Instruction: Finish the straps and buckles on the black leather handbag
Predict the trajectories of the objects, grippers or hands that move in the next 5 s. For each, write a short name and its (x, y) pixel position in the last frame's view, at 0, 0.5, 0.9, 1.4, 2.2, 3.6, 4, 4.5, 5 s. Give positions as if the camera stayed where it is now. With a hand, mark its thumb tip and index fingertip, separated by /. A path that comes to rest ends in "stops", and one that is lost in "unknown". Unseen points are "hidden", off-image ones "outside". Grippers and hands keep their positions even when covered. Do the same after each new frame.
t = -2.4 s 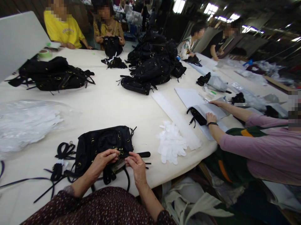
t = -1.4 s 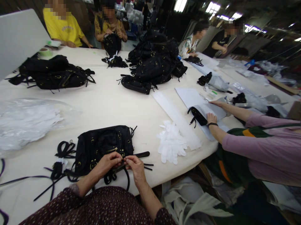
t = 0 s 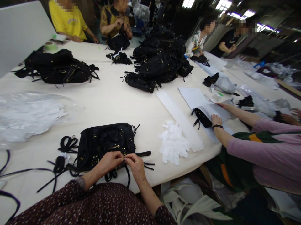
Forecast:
bundled black strap with white wrap and gold buckle: (111, 173) (111, 173) (111, 173) (111, 173) (111, 173) (111, 173) (109, 161) (137, 173) (137, 179)
left hand: (122, 158)/(122, 162) (122, 158)/(122, 162) (123, 159)/(122, 161) (122, 159)/(122, 161) (121, 160)/(121, 162) (88, 145)/(91, 142) (79, 165)/(83, 162) (104, 167)/(111, 157) (107, 164)/(111, 160)
right hand: (126, 158)/(125, 157) (126, 159)/(125, 159) (126, 159)/(126, 158) (126, 159)/(125, 158) (124, 159)/(122, 160) (121, 163)/(118, 159) (110, 167)/(107, 151) (135, 173)/(142, 162) (135, 180)/(142, 168)

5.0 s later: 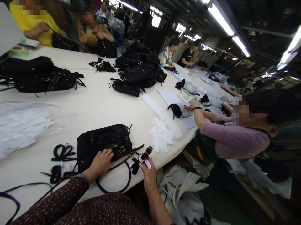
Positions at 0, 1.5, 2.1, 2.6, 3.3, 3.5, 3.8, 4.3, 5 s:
black leather handbag with gold buckles: (103, 148) (106, 144) (107, 143) (106, 144) (108, 141) (108, 142) (110, 143) (111, 145) (109, 146)
left hand: (111, 161)/(113, 156) (109, 141)/(111, 141) (112, 152)/(114, 152) (129, 145)/(129, 146) (142, 142)/(139, 143) (144, 143)/(140, 144) (141, 148)/(141, 148) (142, 146)/(140, 146) (141, 143)/(139, 142)

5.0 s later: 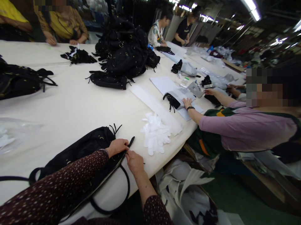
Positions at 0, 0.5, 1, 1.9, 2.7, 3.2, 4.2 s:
black leather handbag with gold buckles: (82, 161) (80, 165) (86, 167) (75, 174) (65, 180) (62, 183) (73, 180)
right hand: (127, 155)/(127, 155) (115, 172)/(117, 171) (110, 183)/(108, 181) outside outside outside (79, 216)/(78, 210)

